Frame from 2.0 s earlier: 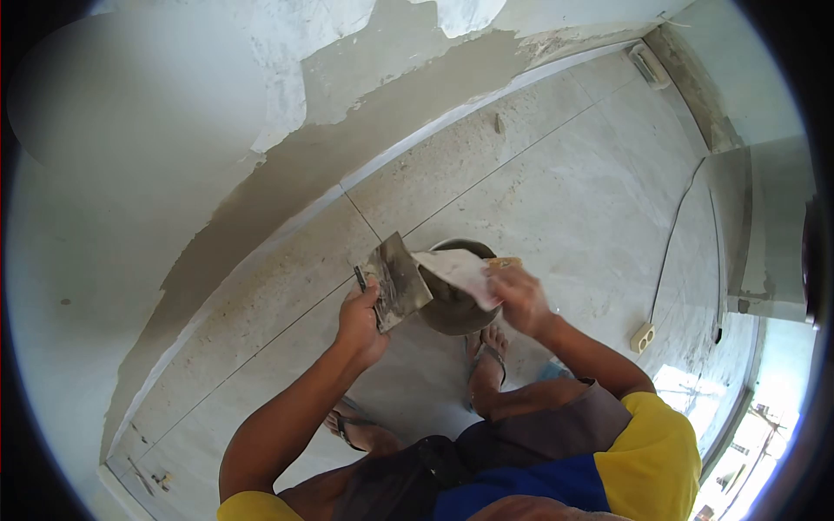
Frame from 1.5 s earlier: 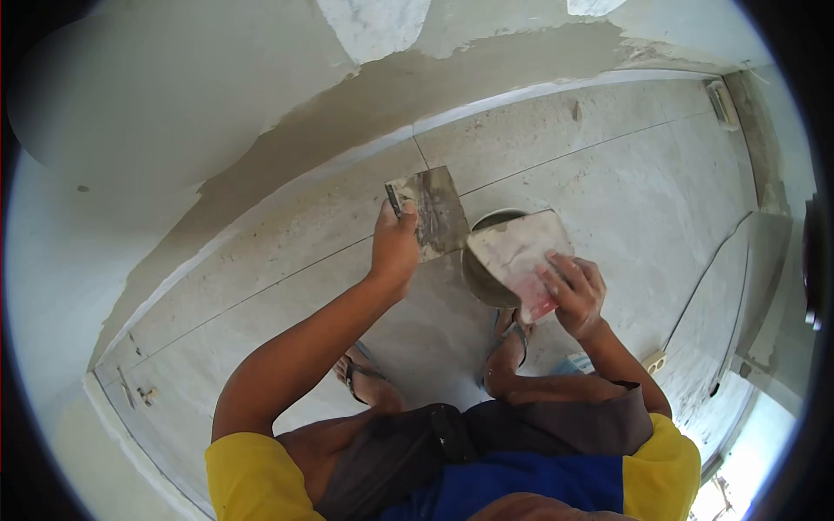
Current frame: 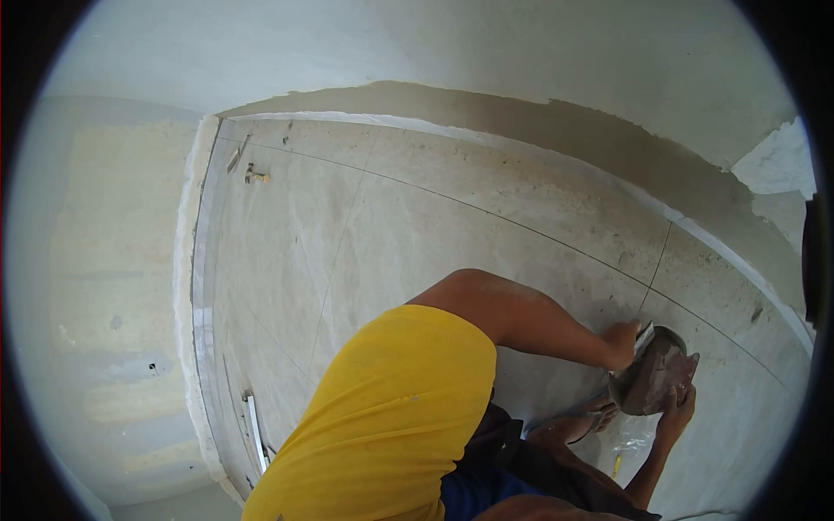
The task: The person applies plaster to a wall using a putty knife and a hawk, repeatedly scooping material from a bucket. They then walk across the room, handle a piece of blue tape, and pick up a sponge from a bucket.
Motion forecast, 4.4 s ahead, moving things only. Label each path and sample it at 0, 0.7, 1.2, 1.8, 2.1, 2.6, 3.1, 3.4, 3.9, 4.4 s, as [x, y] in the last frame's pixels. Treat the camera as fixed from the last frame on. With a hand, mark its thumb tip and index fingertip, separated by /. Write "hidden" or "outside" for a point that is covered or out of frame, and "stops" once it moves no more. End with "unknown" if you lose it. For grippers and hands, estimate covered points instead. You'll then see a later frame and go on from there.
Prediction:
metal putty knife with black grip: [642, 341] [638, 344] [632, 355] [632, 355] [632, 355] [632, 355] [632, 355] [632, 355] hidden hidden
left hand: [630, 349]/[633, 332] [628, 354]/[627, 335] [614, 300]/[604, 282] [441, 142]/[413, 125] [443, 134]/[410, 117] [440, 133]/[408, 116] [450, 138]/[446, 141] [461, 243]/[456, 249] [161, 405]/[179, 414] outside
right hand: [674, 391]/[681, 379] [678, 392]/[696, 380] [681, 391]/[696, 383] [687, 383]/[702, 377] [686, 381]/[701, 375] [687, 380]/[701, 373] [704, 381]/[716, 376] [712, 447]/[716, 456] unknown

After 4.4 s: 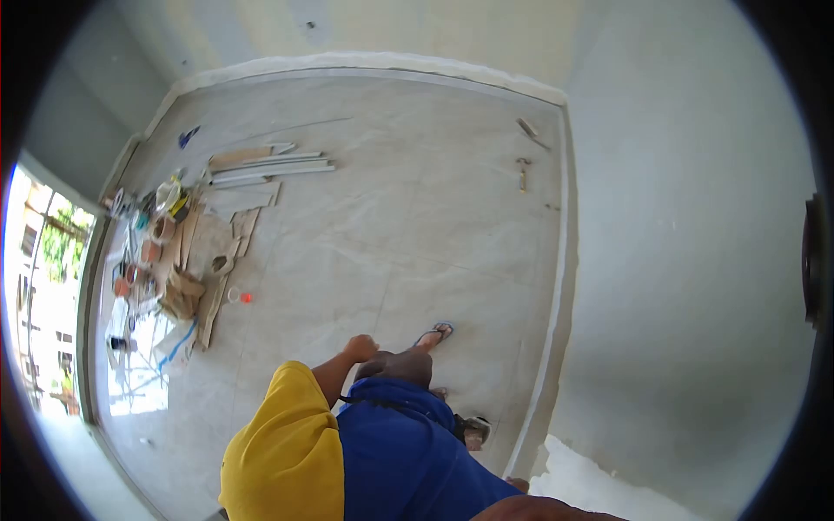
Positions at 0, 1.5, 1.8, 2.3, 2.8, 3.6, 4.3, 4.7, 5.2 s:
left hand: [376, 348]/[369, 348] [326, 190]/[328, 198] [318, 151]/[319, 160] [304, 89]/[308, 95] [315, 71]/[318, 76] [237, 58]/[238, 61] [234, 66]/[236, 66] [198, 78]/[200, 80] [184, 80]/[187, 80]
right hand: [518, 471]/[521, 476] [458, 123]/[464, 123] [381, 56]/[384, 58] [418, 65]/[419, 67] [373, 28]/[376, 29] [330, 43]/[330, 43] [224, 40]/[224, 42] [243, 48]/[243, 48] [216, 52]/[218, 51]

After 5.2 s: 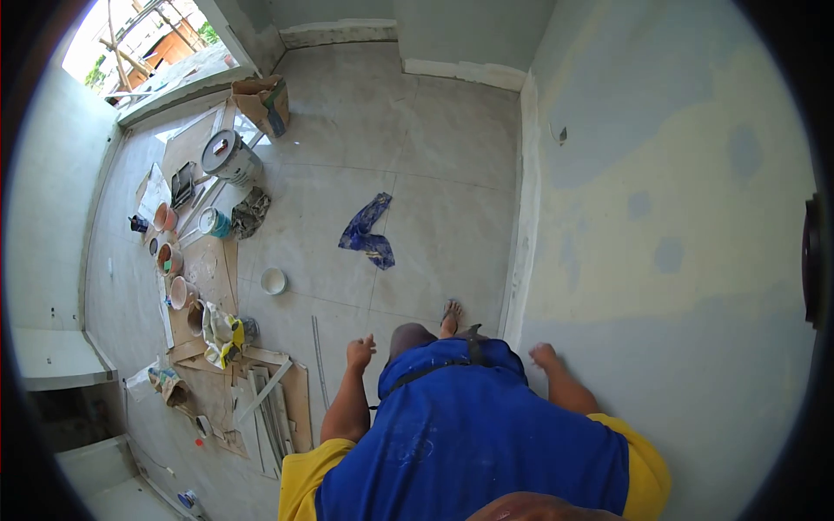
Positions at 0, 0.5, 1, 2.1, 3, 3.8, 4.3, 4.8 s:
small thin stick: hidden hidden hidden [384, 78] hidden [384, 34] [374, 26] [392, 61]
left hand: [372, 335]/[373, 344] [376, 266]/[377, 275] [352, 95]/[355, 106] [396, 86]/[387, 96] [398, 92]/[395, 97] [384, 36]/[389, 43] [370, 21]/[373, 27] [386, 62]/[390, 64]
right hand: [529, 352]/[532, 356] [491, 151]/[492, 152] [519, 144]/[519, 146] [407, 81]/[409, 81] [398, 101]/[397, 100] [387, 32]/[387, 34] [376, 19]/[377, 24] [391, 50]/[393, 53]

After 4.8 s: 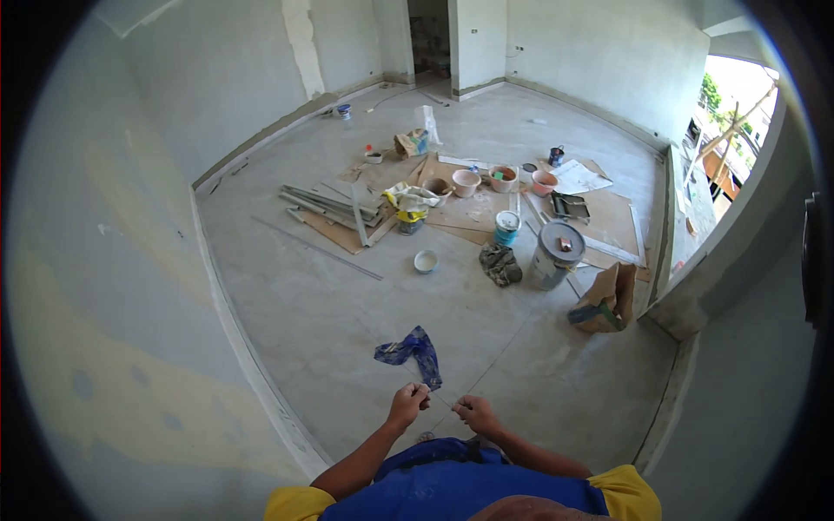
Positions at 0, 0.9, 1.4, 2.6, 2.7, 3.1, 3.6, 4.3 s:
small thin stick: [443, 402] [317, 286] [274, 264] [213, 191] [213, 188] [229, 179] [258, 183] [330, 184]
left hand: [424, 385]/[428, 393] [281, 304]/[287, 309] [263, 256]/[269, 261] [210, 191]/[213, 192] [210, 190]/[212, 191] [227, 181]/[228, 185] [258, 179]/[258, 184] [329, 177]/[328, 182]
right hand: [455, 407]/[458, 411] [311, 270]/[313, 277] [270, 253]/[275, 258] [213, 185]/[215, 188] [212, 182]/[213, 184] [227, 175]/[230, 177] [255, 180]/[257, 183] [325, 176]/[327, 181]

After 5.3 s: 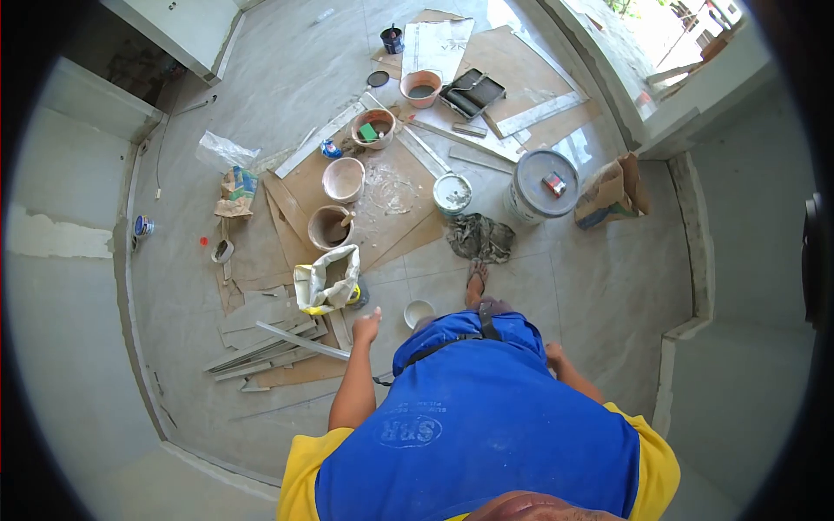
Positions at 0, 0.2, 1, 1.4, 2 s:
left hand: [381, 311]/[376, 316] [395, 308]/[390, 308] [363, 123]/[363, 128] [362, 127]/[355, 134] [368, 103]/[368, 106]
right hand: [540, 346]/[542, 349] [557, 229]/[560, 231] [459, 129]/[465, 126] [453, 128]/[457, 120] [446, 119]/[449, 112]

